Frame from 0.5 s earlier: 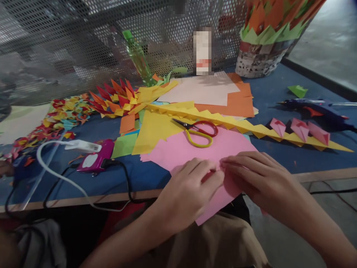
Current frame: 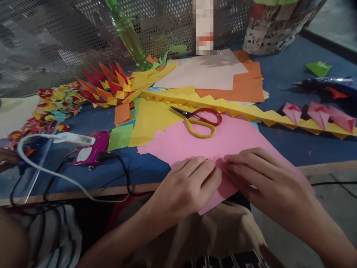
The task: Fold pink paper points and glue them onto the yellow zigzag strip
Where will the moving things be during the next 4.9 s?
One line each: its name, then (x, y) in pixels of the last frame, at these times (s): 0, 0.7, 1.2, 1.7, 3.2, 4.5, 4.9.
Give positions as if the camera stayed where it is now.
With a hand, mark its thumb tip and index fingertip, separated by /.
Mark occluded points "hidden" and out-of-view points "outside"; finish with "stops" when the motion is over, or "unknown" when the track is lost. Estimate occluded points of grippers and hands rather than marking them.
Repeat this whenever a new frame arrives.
folded pink paper point: (219, 162) (218, 160) (218, 159) (218, 158) (211, 156) (216, 162) (215, 161)
left hand: (215, 177)/(217, 171) (214, 165)/(215, 165) (213, 160)/(210, 165) (212, 160)/(210, 166) (217, 189)/(216, 169) (207, 176)/(210, 172) (209, 172)/(211, 172)
right hand: (234, 174)/(223, 171) (232, 187)/(222, 174) (234, 190)/(221, 174) (235, 186)/(222, 172) (228, 183)/(224, 173) (232, 182)/(218, 174) (224, 177)/(219, 176)

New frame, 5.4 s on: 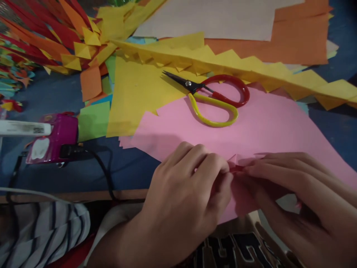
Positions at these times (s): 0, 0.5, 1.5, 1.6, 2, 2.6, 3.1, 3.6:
folded pink paper point: (235, 162) (238, 163) (234, 161) (234, 160) (237, 162) (233, 157) (237, 158) (254, 161)
left hand: (226, 172)/(224, 177) (222, 176)/(229, 170) (216, 180)/(229, 168) (220, 190)/(229, 170) (228, 204)/(229, 180) (245, 206)/(239, 173) (235, 179)/(241, 172) (250, 178)/(262, 182)
right hand: (253, 179)/(241, 171) (255, 190)/(243, 174) (249, 186)/(237, 169) (251, 185)/(238, 169) (255, 197)/(244, 176) (252, 189)/(240, 177) (269, 168)/(262, 149) (303, 185)/(290, 185)

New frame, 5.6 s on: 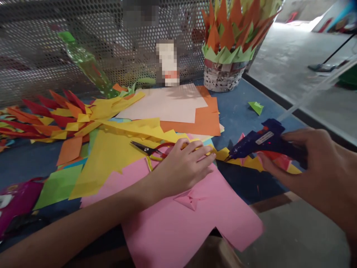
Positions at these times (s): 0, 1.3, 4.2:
right hand: (264, 157)/(284, 138) (260, 155)/(277, 139) (266, 155)/(284, 142)

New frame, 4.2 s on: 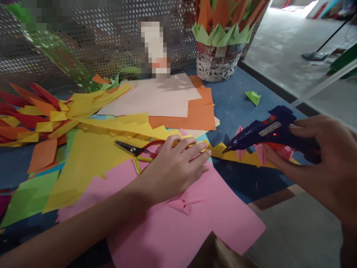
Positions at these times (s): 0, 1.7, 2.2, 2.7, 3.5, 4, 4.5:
folded pink paper point: (185, 204) (185, 204) (185, 204) (202, 185) (240, 145) (204, 145) (204, 149)
dark blue hot glue gun: (271, 132) hidden hidden (297, 131) (297, 131) (279, 129) (266, 106)
left hand: (207, 165)/(209, 153) (206, 167)/(206, 155) (186, 196)/(196, 187) (193, 214)/(197, 225) (256, 136)/(242, 117) (219, 138)/(210, 134) (216, 142)/(211, 139)

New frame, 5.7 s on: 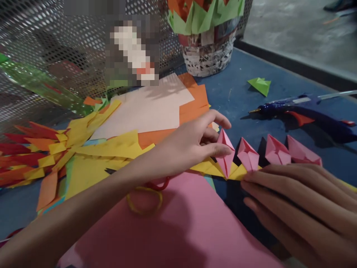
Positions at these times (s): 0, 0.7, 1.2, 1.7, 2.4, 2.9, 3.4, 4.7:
left hand: (240, 150)/(231, 134) (234, 151)/(232, 138) (232, 150)/(233, 134) (213, 185)/(223, 174) (221, 193)/(225, 172) (224, 200)/(227, 170) (221, 191)/(223, 175) (222, 179)/(227, 167)
right hand: (255, 218)/(242, 199) (249, 219)/(227, 190) (238, 223)/(230, 196) (252, 217)/(241, 195) (253, 210)/(243, 194) (253, 207)/(244, 194) (254, 209)/(244, 195) (254, 205)/(243, 193)

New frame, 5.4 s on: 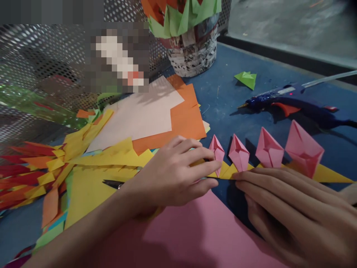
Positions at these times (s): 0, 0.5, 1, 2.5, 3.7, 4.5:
folded pink paper point: (216, 153) (214, 161) (212, 172) (213, 162) (214, 164) (219, 169)
yellow zigzag paper strip: (201, 162) (194, 174) (194, 183) (191, 175) (195, 178) (193, 175)
left hand: (216, 177)/(220, 166) (209, 189)/(218, 178) (207, 200)/(217, 189) (203, 189)/(217, 182) (207, 193)/(216, 187) (207, 194)/(216, 188)
right hand: (249, 195)/(236, 185) (259, 135)/(236, 134) (237, 139)/(236, 139) (246, 154)/(219, 153) (220, 173)/(227, 175) (237, 87)/(239, 92)

